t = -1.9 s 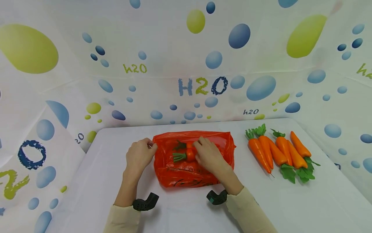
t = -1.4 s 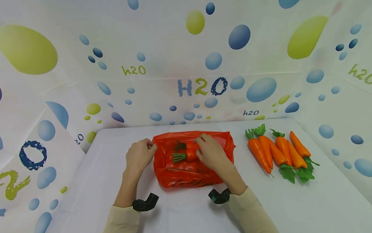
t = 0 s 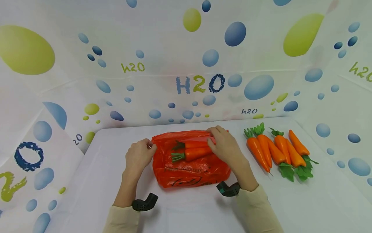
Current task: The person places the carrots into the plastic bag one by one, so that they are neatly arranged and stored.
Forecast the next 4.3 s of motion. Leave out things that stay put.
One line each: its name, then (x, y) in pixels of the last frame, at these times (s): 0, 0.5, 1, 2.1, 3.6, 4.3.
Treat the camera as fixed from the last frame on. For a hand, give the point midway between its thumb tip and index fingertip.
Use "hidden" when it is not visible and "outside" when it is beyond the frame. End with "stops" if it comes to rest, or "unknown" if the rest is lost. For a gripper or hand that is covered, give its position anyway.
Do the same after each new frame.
right hand: (203, 136) (204, 135) (205, 133) (213, 130) (236, 134) (241, 138)

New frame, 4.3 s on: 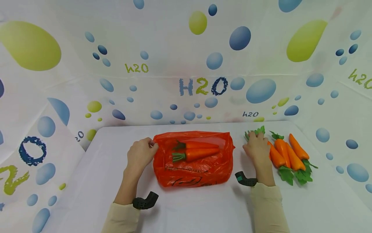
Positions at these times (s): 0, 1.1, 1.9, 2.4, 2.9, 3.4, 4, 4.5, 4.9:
carrot with thin green stalks: (256, 153) (251, 154) (249, 155) (248, 154) (248, 150) (248, 146) (247, 141) (246, 134) (244, 127)
right hand: (242, 141) (243, 145) (243, 146) (242, 144) (242, 139) (243, 136) (242, 130) (242, 124) (240, 118)

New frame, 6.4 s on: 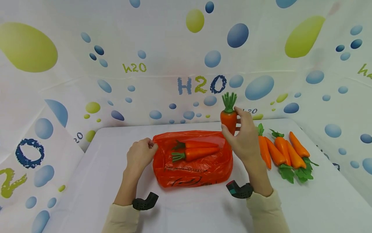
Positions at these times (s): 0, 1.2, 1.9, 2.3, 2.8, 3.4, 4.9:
carrot with thin green stalks: (229, 124) (199, 148) (200, 158) (200, 163) stops
right hand: (224, 117) (191, 145) (189, 159) (190, 164) (190, 163) (190, 162) (202, 142)

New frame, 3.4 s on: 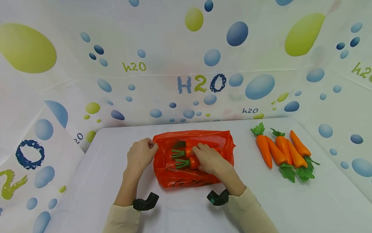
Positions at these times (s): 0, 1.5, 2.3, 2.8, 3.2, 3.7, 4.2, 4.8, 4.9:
right hand: (191, 162) (202, 141) (217, 132) (226, 128) (232, 128) (233, 131) (236, 132) (241, 134) (242, 134)

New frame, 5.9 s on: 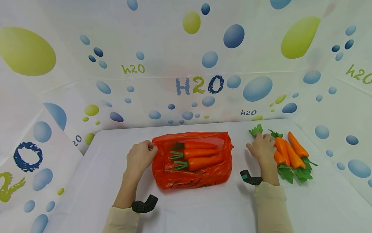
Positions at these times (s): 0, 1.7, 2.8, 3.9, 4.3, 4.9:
carrot with broad green leaves: (262, 149) (254, 146) (252, 138) (245, 127) (243, 126) (238, 125)
right hand: (248, 140) (245, 143) (246, 131) (241, 119) (239, 119) (233, 118)

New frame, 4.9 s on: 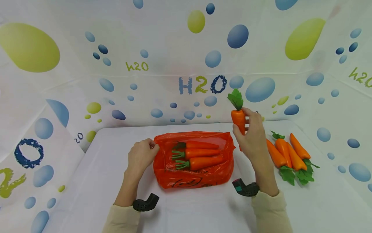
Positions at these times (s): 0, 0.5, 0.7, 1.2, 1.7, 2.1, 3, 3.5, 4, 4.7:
carrot with broad green leaves: (239, 123) (230, 124) (224, 126) (216, 131) (209, 142) (205, 156) (199, 170) stops
right hand: (235, 117) (223, 120) (219, 121) (210, 127) (202, 140) (198, 156) (193, 171) (194, 173) (194, 172) (194, 168)

